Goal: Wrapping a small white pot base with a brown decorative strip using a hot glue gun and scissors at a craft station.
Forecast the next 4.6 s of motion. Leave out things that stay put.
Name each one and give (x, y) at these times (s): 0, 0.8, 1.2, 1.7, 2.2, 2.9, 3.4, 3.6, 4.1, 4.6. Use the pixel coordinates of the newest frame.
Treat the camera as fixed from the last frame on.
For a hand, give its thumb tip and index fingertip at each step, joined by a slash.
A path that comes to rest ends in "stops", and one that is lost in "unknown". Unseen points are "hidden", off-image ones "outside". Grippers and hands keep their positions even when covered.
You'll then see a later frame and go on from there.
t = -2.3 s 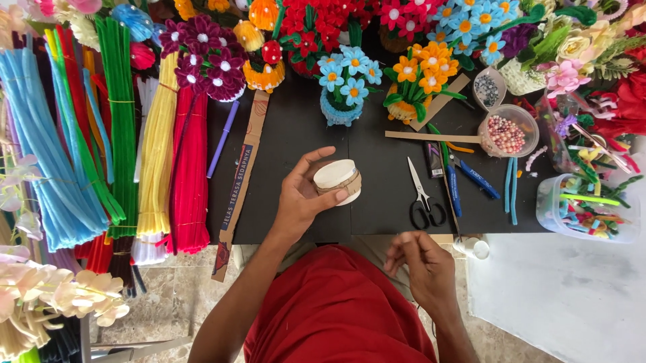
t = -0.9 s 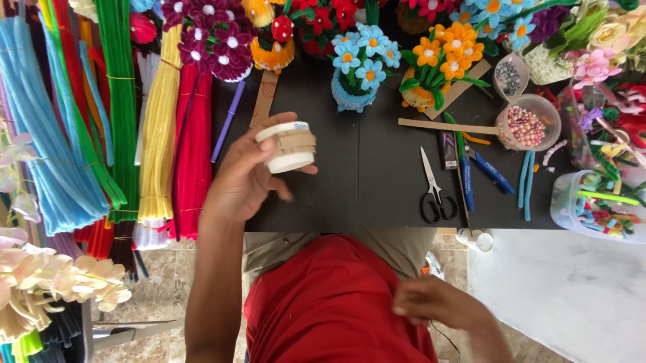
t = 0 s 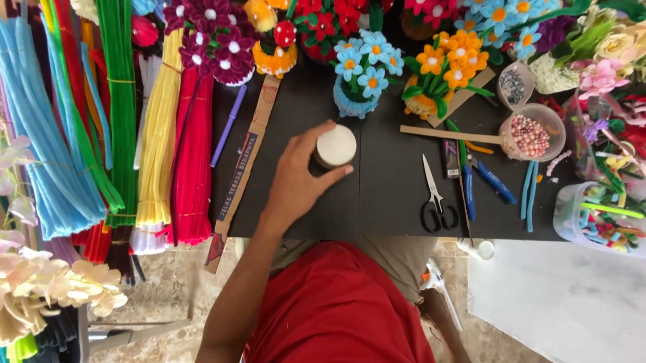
left hand: (349, 170)/(333, 125) (321, 150)/(312, 134) (322, 145)/(317, 132) (325, 143)/(322, 129) (325, 144)/(323, 130) (320, 146)/(320, 131) (322, 149)/(321, 133) (322, 148)/(322, 134) (323, 147)/(323, 133) (366, 200)/(364, 174)
right hand: (417, 304)/(416, 309) (417, 275)/(418, 288) (364, 192)/(367, 202) (338, 152)/(351, 130) (340, 151)/(335, 136) (332, 152)/(328, 139) (335, 150)/(330, 140) (336, 152)/(331, 141) (360, 180)/(372, 152) (422, 204)/(406, 198)

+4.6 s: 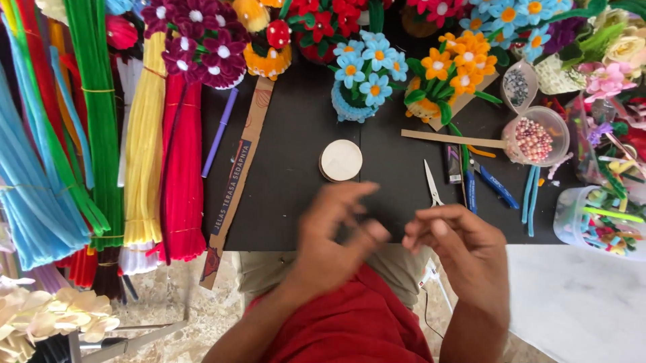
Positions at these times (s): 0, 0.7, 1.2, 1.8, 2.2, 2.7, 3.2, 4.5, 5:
left hand: (376, 223)/(374, 194) (460, 333)/(450, 325) (364, 355)/(372, 331) outside outside outside outside outside outside
right hand: (435, 226)/(417, 217) (617, 316)/(614, 334) unknown

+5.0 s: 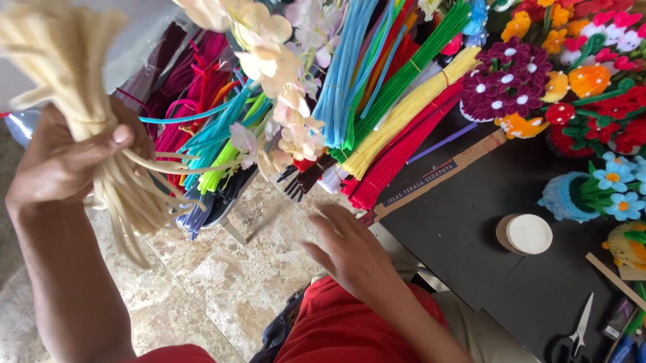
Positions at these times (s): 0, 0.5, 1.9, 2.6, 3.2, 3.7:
bundle of cream pipe cleaners: (96, 131) (70, 255) (127, 278) (440, 247) (465, 260) (453, 260)
left hand: (130, 136)/(131, 138) (71, 269)/(43, 274) (173, 317)/(152, 322) (496, 240)/(476, 246) (521, 225)/(522, 267) (504, 231)/(497, 264)
right hand: (305, 247)/(309, 218) (279, 202)/(276, 158) (285, 280)/(264, 266) (495, 275)/(490, 263) (515, 240)/(519, 237) (504, 244)/(502, 248)

